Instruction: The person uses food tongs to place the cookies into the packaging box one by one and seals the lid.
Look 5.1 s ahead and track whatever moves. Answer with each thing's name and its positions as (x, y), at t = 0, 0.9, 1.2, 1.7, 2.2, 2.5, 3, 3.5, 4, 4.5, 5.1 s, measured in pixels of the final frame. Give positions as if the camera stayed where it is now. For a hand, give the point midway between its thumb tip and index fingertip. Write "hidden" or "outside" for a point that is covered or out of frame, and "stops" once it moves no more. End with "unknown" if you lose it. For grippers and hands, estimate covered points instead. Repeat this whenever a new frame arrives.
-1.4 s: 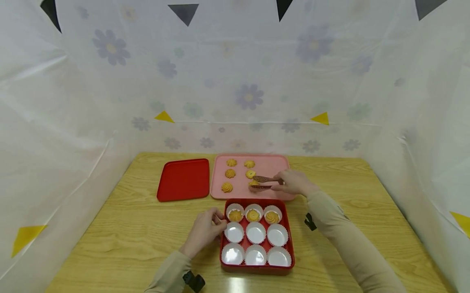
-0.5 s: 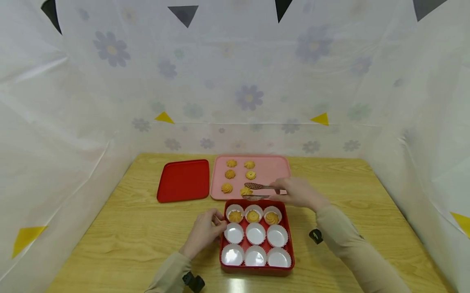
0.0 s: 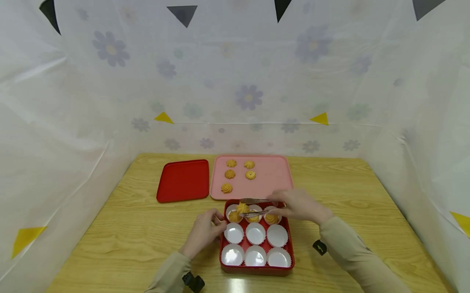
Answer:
pink food tongs: (258, 207) (251, 223) (250, 223) (248, 225) (247, 226) (247, 226) (251, 224) (253, 221) (256, 215) (262, 203) (268, 186)
golden swirl cookie: (243, 208) (237, 227) (236, 229) (235, 230) (234, 232) (234, 236) stops
right hand: (269, 208) (263, 224) (261, 225) (260, 226) (260, 227) (259, 227) (260, 225) (262, 223) (265, 220) (266, 212) (273, 196)

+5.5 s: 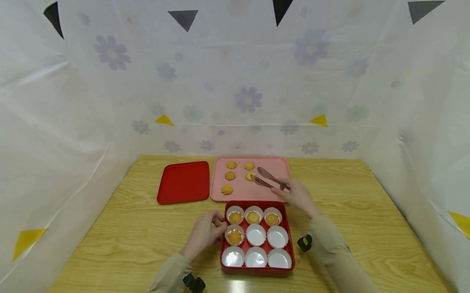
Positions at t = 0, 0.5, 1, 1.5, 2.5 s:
pink food tongs: (271, 180) (269, 176) (264, 176) stops
right hand: (275, 190) (274, 185) (270, 184) stops

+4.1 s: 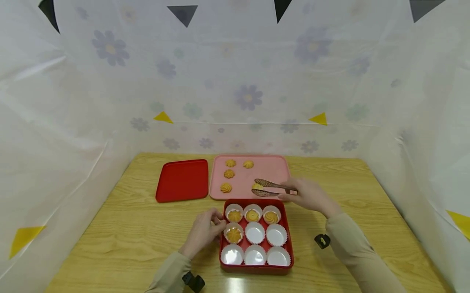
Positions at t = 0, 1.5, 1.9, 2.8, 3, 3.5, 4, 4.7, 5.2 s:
pink food tongs: (274, 189) (269, 224) (268, 226) (267, 227) (267, 227) (267, 226) (267, 226) (270, 210) (273, 200)
yellow ring-shaped cookie: (258, 187) (255, 227) (256, 231) (255, 232) (255, 232) stops
right hand: (280, 194) (279, 226) (279, 227) (277, 228) (277, 228) (276, 229) (276, 227) (276, 216) (278, 205)

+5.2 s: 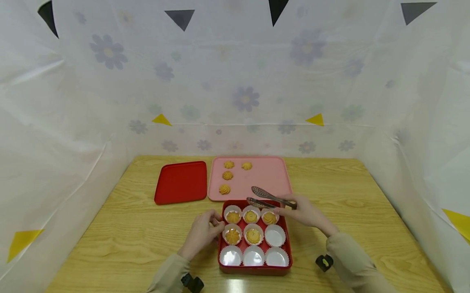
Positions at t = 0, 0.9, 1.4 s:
pink food tongs: (271, 201) (270, 173) hidden
right hand: (276, 206) (278, 182) unknown

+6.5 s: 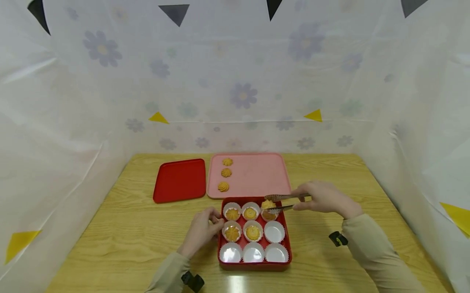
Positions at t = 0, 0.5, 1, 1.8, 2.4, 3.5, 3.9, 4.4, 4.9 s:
pink food tongs: (285, 202) (285, 218) (285, 221) (283, 223) (284, 222) (282, 215) (278, 207) (268, 198) (262, 192)
golden swirl cookie: (268, 205) (272, 226) (274, 229) (273, 230) stops
right hand: (293, 204) (295, 219) (294, 224) (294, 225) (294, 225) (287, 217) (281, 211) (273, 205) (269, 201)

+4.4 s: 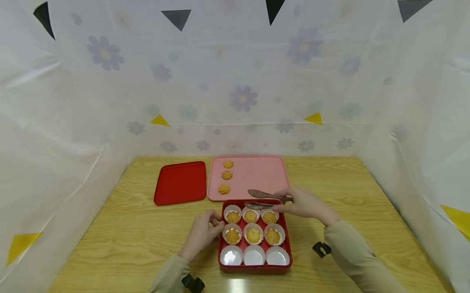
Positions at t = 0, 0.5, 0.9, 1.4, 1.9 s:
pink food tongs: (269, 200) (262, 194) (256, 190) (249, 186) (241, 185)
right hand: (274, 207) (270, 203) (263, 199) (254, 192) (249, 190)

